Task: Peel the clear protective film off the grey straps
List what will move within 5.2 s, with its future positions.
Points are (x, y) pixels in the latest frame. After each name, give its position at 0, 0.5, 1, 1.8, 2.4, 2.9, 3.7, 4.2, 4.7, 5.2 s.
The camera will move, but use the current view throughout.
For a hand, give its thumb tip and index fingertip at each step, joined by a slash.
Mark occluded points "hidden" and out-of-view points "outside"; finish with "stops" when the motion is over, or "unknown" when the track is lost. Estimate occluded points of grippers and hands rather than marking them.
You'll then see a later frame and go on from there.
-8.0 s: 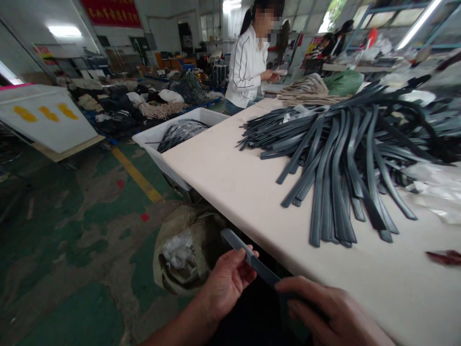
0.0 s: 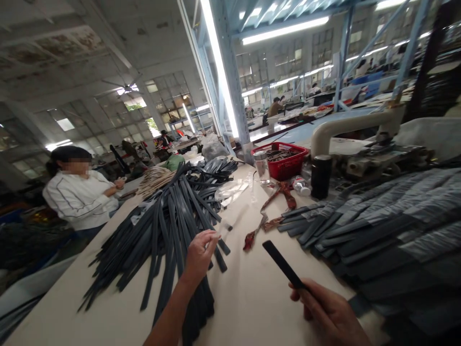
dark grey strap: (297, 283) (216, 344) (235, 332) (253, 344) (252, 341) (239, 336) outside outside outside outside
clear plastic film sleeve: (224, 229) (211, 280) (220, 323) (238, 338) (244, 344) outside (225, 316) (228, 323) (215, 315) (216, 322)
left hand: (216, 236)/(221, 236) (206, 302)/(212, 300) (220, 344)/(223, 326) outside outside outside outside outside outside outside
right hand: (298, 289)/(290, 290) (234, 332)/(227, 340) (225, 316)/(214, 322) (234, 324)/(224, 333) (236, 330)/(227, 334) (235, 342)/(227, 345) outside outside outside outside

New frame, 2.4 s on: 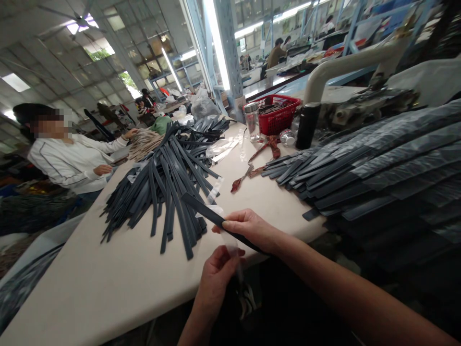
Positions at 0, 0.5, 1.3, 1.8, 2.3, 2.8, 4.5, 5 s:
dark grey strap: (232, 232) (223, 231) (262, 252) (270, 254) (275, 256) (265, 275) (232, 272) outside
clear plastic film sleeve: (228, 236) (227, 241) (214, 226) (217, 229) (207, 225) (207, 227) (189, 231) (103, 342)
left hand: (238, 254)/(238, 249) (245, 263)/(243, 257) (239, 248)/(236, 251) (241, 254)/(242, 246) (233, 244)/(235, 250) (234, 237)/(235, 242) (228, 268)/(237, 265) (170, 342)/(175, 322)
right hand: (220, 225)/(215, 232) (220, 232)/(215, 237) (245, 268)/(249, 277) (253, 260)/(255, 272) (270, 260)/(265, 273) (265, 285)/(278, 312) (252, 289)/(253, 305) unknown

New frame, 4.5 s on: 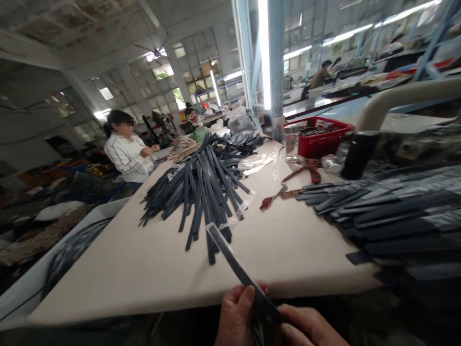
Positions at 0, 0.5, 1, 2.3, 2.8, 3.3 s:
dark grey strap: (256, 292) (181, 339) outside (209, 344) outside outside
clear plastic film sleeve: (218, 237) (139, 312) outside (187, 338) outside outside
left hand: (253, 287)/(261, 287) (192, 338)/(195, 322) outside/(182, 344) (195, 335)/(203, 331) (175, 345)/(188, 338) outside/(129, 336)

